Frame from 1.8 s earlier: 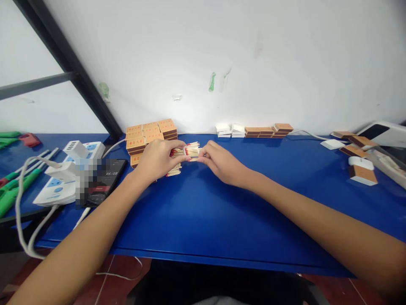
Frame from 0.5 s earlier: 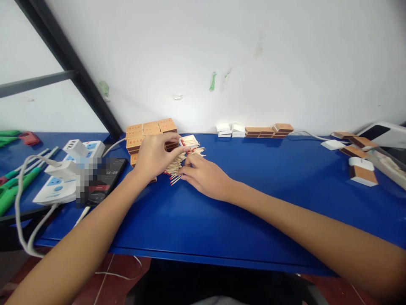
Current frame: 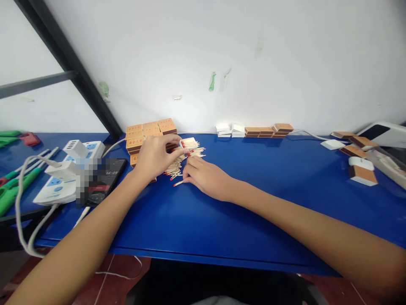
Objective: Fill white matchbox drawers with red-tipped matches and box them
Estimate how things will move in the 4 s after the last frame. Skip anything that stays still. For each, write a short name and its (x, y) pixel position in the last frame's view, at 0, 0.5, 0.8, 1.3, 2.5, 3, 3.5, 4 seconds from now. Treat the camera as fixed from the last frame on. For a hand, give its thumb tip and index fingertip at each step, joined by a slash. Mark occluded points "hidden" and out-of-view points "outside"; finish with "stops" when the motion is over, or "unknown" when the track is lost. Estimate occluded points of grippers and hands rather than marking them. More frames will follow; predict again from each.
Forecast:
white matchbox drawer: (189, 144) (194, 150) (193, 149) (188, 142) (195, 151) (197, 152) stops
red-tipped match: (180, 183) (197, 150) (194, 150) hidden hidden hidden hidden hidden
left hand: (190, 148)/(182, 145) (194, 157)/(188, 149) (195, 156)/(189, 148) (189, 147)/(183, 142) (194, 159)/(190, 149) (197, 160)/(192, 149) stops
right hand: (184, 179)/(186, 180) (203, 148)/(202, 150) (202, 150)/(200, 152) (182, 178)/(179, 178) (202, 147)/(202, 148) (202, 148)/(201, 150) (201, 151)/(200, 151) (232, 123)/(232, 126)

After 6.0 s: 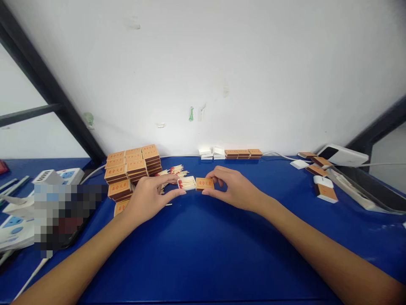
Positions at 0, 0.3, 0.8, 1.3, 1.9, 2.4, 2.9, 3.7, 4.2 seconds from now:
orange matchbox sleeve: (205, 184) (204, 181) (205, 180) (206, 182) (192, 202) (156, 190) (124, 205) (125, 207) hidden
left hand: (185, 191)/(179, 180) (185, 191)/(180, 180) (183, 192)/(180, 180) (188, 197)/(183, 183) (198, 216)/(186, 198) (147, 202)/(145, 185) (112, 213)/(110, 200) (119, 214)/(115, 204) (160, 175)/(163, 166)
right hand: (203, 193)/(206, 184) (203, 190)/(205, 180) (202, 190)/(204, 179) (202, 182)/(199, 174) (194, 193)/(183, 190) unknown

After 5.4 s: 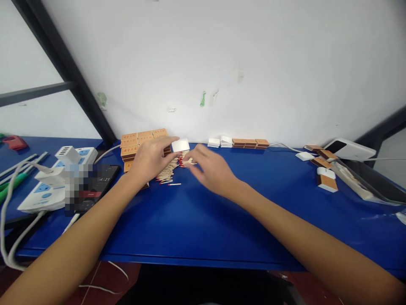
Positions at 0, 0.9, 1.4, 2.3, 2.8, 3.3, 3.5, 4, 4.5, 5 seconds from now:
white matchbox drawer: (180, 146) (183, 154) (189, 161) (180, 153) (184, 159) (191, 162) (185, 154) (181, 154) (189, 160) (184, 151)
red-tipped match: (175, 185) (172, 185) (190, 164) hidden hidden hidden hidden hidden hidden hidden
left hand: (181, 153)/(180, 139) (179, 160)/(182, 147) (190, 170)/(190, 150) (178, 159)/(179, 143) (182, 165)/(183, 148) (191, 170)/(192, 152) (185, 161)/(183, 145) (179, 160)/(179, 145) (189, 167)/(189, 151) (187, 157)/(182, 145)
right hand: (187, 166)/(185, 163) (176, 182)/(179, 183) (197, 162)/(197, 164) (193, 166)/(194, 167) (201, 161)/(201, 162) (197, 163)/(196, 165) (199, 160)/(197, 160) (194, 167)/(195, 169) (196, 162)/(195, 163) (196, 163)/(194, 162)

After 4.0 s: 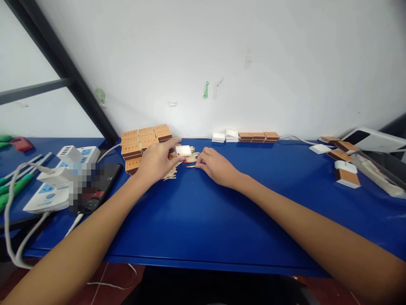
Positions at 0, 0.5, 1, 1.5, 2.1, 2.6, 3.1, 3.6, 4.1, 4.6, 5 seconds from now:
white matchbox drawer: (183, 151) (191, 157) (186, 147) (183, 153) (197, 163) (193, 157) (193, 158) (195, 161) (195, 162) (184, 148) (185, 151)
left hand: (182, 158)/(181, 141) (192, 164)/(192, 148) (189, 154)/(184, 141) (183, 159)/(181, 144) (198, 169)/(198, 151) (197, 164)/(194, 148) (197, 165)/(193, 148) (198, 169)/(197, 149) (198, 170)/(198, 150) (186, 153)/(181, 140) (185, 157)/(182, 141)

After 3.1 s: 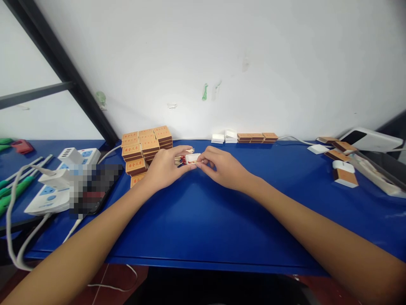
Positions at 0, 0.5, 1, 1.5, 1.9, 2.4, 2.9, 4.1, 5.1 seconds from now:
white matchbox drawer: (193, 158) (195, 162) (195, 163) (184, 149) (185, 152) (193, 159) (184, 150) (194, 161) (184, 154)
left hand: (197, 165)/(194, 149) (198, 169)/(197, 150) (198, 171)/(198, 151) (186, 154)/(181, 141) (185, 158)/(182, 142) (195, 166)/(193, 148) (184, 155)/(181, 139) (194, 167)/(194, 148) (184, 160)/(182, 143)

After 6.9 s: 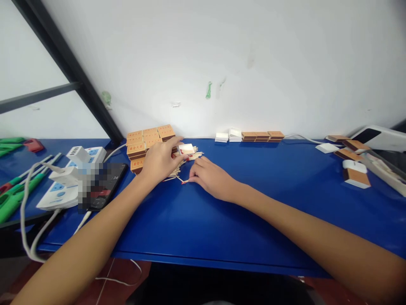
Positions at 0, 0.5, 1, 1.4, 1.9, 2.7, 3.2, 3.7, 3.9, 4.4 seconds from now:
white matchbox drawer: (187, 149) (197, 157) (188, 143) (186, 144) (186, 143) (186, 148) (193, 154) (184, 143) stops
red-tipped match: (185, 182) (201, 153) hidden hidden hidden hidden hidden hidden hidden hidden
red-tipped match: hidden (192, 174) (192, 174) (183, 177) (172, 181) (180, 182) (194, 154) hidden hidden hidden
left hand: (185, 155)/(184, 139) (197, 163)/(195, 145) (190, 150)/(184, 136) (186, 151)/(182, 135) (186, 151)/(182, 135) (185, 154)/(184, 136) (196, 162)/(192, 139) (184, 150)/(179, 131) stops
right hand: (189, 178)/(191, 180) (206, 153)/(206, 155) (197, 167)/(195, 165) (189, 174)/(189, 177) (174, 178)/(175, 180) (184, 177)/(187, 180) (201, 152)/(200, 155) (174, 183)/(171, 182) (175, 181)/(174, 182) (177, 178)/(177, 179)

